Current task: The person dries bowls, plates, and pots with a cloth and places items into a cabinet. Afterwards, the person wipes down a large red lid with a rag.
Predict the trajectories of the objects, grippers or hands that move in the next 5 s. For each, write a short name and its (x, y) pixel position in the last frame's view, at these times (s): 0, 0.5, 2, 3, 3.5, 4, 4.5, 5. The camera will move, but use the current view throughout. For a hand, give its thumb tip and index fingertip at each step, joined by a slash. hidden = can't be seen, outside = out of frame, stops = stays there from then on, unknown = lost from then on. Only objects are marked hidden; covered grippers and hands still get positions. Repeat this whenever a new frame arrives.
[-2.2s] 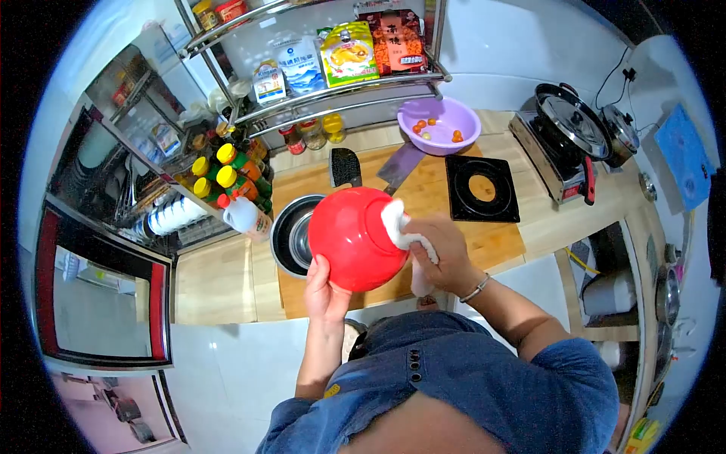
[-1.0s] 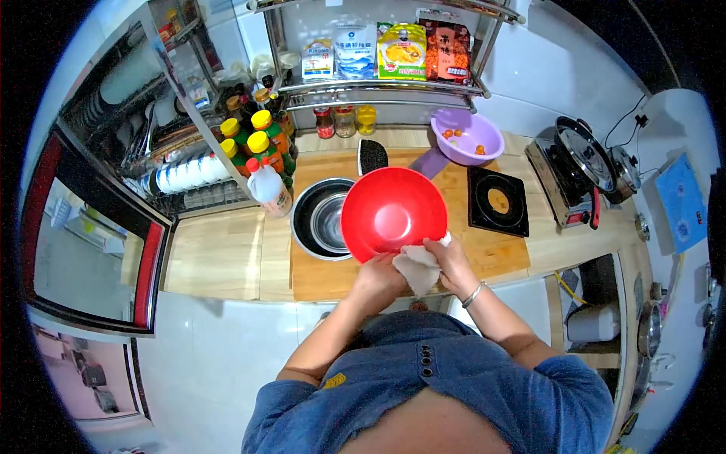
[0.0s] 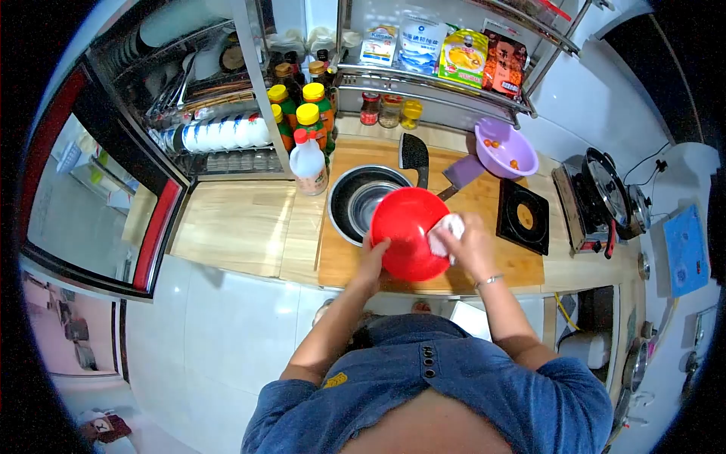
red bowl: (411, 234) (380, 205) (401, 338) (381, 226) (371, 219) hidden hidden hidden
black pot with nested steel bowl: (363, 202) (363, 202) (391, 341) (367, 225) (361, 217) hidden hidden hidden
white cloth: (446, 234) (415, 217) (438, 355) (392, 247) (384, 240) (402, 300) (436, 368) (488, 351)
left hand: (388, 239)/(382, 226) (353, 206)/(337, 197) (395, 370)/(390, 367) (403, 323)/(396, 317) (395, 321)/(388, 316) (403, 343)/(398, 339) (408, 370)/(405, 366) (478, 363)/(471, 351)
right hand: (437, 237)/(452, 226) (415, 210)/(421, 210) (428, 338)/(427, 326) (390, 238)/(386, 239) (383, 228)/(383, 229) (396, 288)/(396, 292) (439, 368)/(426, 363) (489, 349)/(478, 341)

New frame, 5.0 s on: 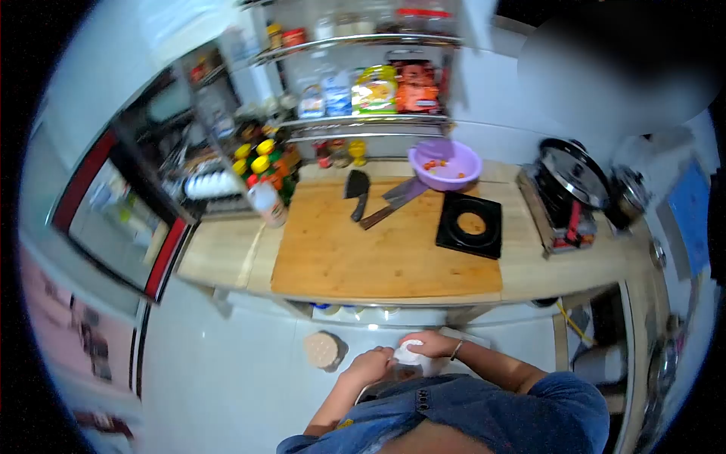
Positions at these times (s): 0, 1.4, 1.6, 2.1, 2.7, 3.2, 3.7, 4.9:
white cloth: (410, 353) (559, 435) (577, 424) (621, 384) (574, 400) outside (439, 429) (179, 308)
left hand: (394, 363)/(391, 352) (588, 429)/(585, 431) (610, 409)/(608, 410) (640, 369)/(637, 368) (589, 389)/(589, 389) outside/(505, 448) (425, 453)/(423, 449) (160, 331)/(164, 326)
right hand: (407, 349)/(400, 343) (566, 450)/(566, 443) (587, 439)/(584, 433) (632, 395)/(632, 389) (596, 396)/(595, 384) outside/(520, 452) (441, 429)/(433, 419) (176, 280)/(177, 279)

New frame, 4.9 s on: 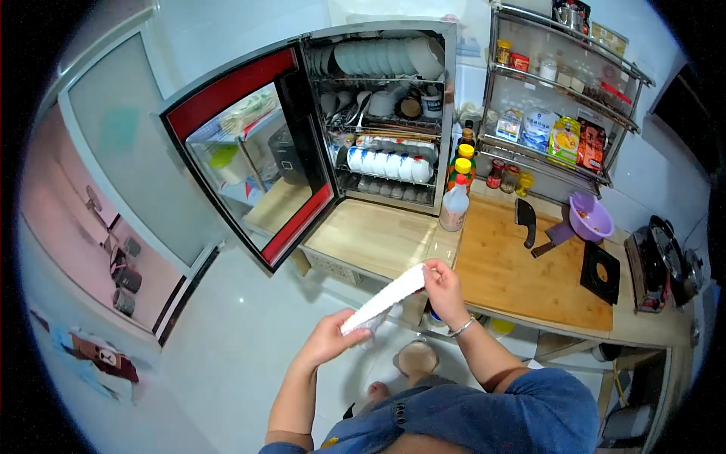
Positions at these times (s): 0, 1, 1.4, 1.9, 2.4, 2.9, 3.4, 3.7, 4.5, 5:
white cloth: (383, 301) (357, 75) (360, 61) (366, 66) (368, 70) (371, 58) (371, 58) hidden hidden hidden
left hand: (370, 331)/(366, 324) (329, 66)/(327, 63) (343, 46)/(328, 40) (349, 51)/(344, 40) (351, 45)/(349, 39) (346, 68)/(346, 65) (390, 193)/(391, 194) (433, 322)/(446, 327) (557, 431)/(559, 421) (627, 412)/(626, 408)
right hand: (423, 270)/(418, 268) (371, 73)/(372, 66) (369, 50)/(370, 42) (353, 38)/(359, 31) (358, 39)/(363, 34) (357, 73)/(358, 71) (403, 266)/(411, 268) (415, 383)/(423, 385) outside outside

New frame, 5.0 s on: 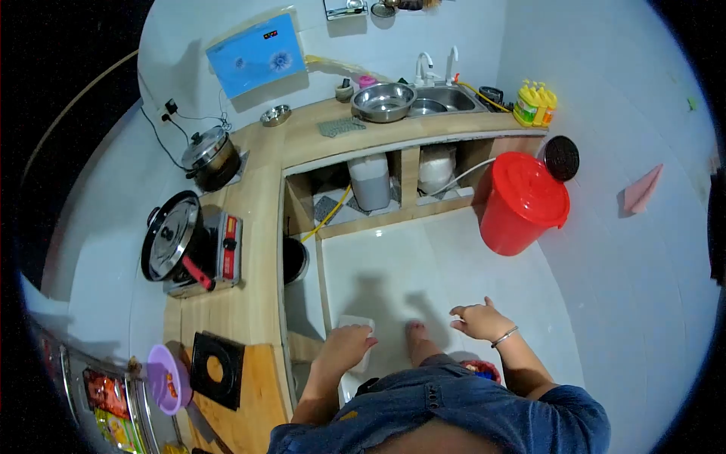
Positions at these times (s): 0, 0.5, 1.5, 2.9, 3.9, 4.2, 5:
green rag: (340, 127) (340, 127) (315, 139) hidden hidden (275, 154) (275, 154)
black perforated steamer tray: (560, 158) (560, 158) (560, 158) (560, 158) (563, 146) (542, 120) outside
left hand: (374, 340)/(366, 336) (364, 193)/(359, 196) (297, 150)/(293, 150) (509, 122)/(514, 123) (521, 137)/(522, 140) (507, 99)/(507, 99) outside
right hand: (452, 324)/(453, 314) (417, 187)/(416, 186) (319, 150)/(321, 152) (538, 139)/(539, 143) (574, 132)/(576, 137) (562, 103)/(562, 105) outside

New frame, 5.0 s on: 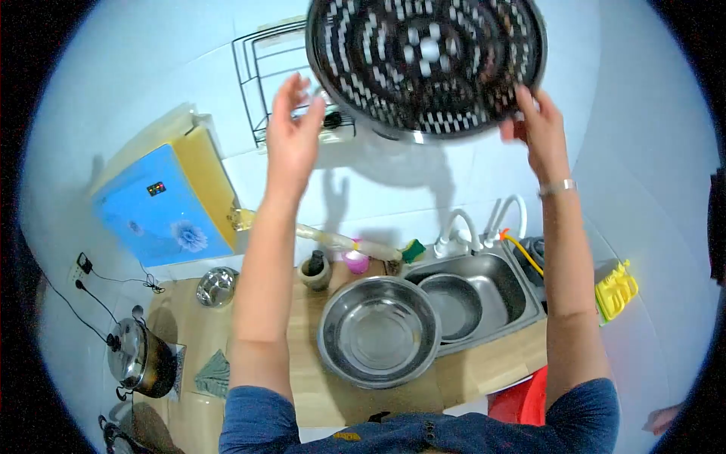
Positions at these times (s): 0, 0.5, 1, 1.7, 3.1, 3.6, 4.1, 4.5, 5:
green rag: (213, 375) (213, 375) (213, 375) (213, 375) (513, 453) (520, 405) (519, 391) (545, 372) (568, 423)
black perforated steamer tray: (425, 54) outside (285, 29) hidden hidden hidden hidden hidden hidden
left hand: (319, 100)/(298, 78) (196, 67)/(192, 69) (211, 87)/(215, 88) (256, 317)/(251, 311) (568, 434)/(571, 431) (543, 401)/(544, 393) (540, 393)/(547, 379) (565, 377)/(571, 364) (586, 413)/(594, 402)
right hand: (521, 91)/(512, 96) outside outside/(345, 6) (328, 273)/(329, 270) (563, 435)/(562, 430) (572, 399)/(573, 397) (547, 379)/(550, 370) (570, 367)/(571, 361) (587, 411)/(593, 408)

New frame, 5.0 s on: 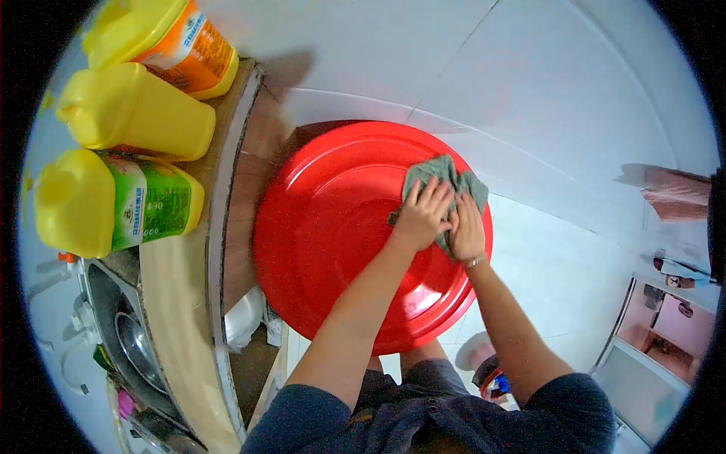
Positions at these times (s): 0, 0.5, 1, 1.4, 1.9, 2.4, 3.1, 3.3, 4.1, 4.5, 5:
green rag: (444, 199) (341, 176) (299, 240) (405, 210) (421, 250) (333, 226) (324, 202) (373, 186) (443, 209) (458, 184) (424, 313)
left hand: (446, 220)/(446, 188) (325, 210)/(308, 186) (320, 262)/(295, 245) (387, 235)/(386, 210) (409, 275)/(404, 248) (337, 251)/(321, 224) (333, 207)/(308, 184) (351, 193)/(340, 170) (416, 234)/(421, 213) (427, 192)/(427, 168) (420, 326)/(426, 304)
right hand: (448, 210)/(456, 192) (330, 182)/(331, 162) (305, 245)/(293, 231) (411, 238)/(406, 213) (407, 289)/(405, 264) (329, 260)/(325, 237) (331, 225)/(315, 198) (384, 190)/(379, 164) (444, 229)/(443, 207) (438, 195)/(441, 172) (421, 337)/(433, 317)

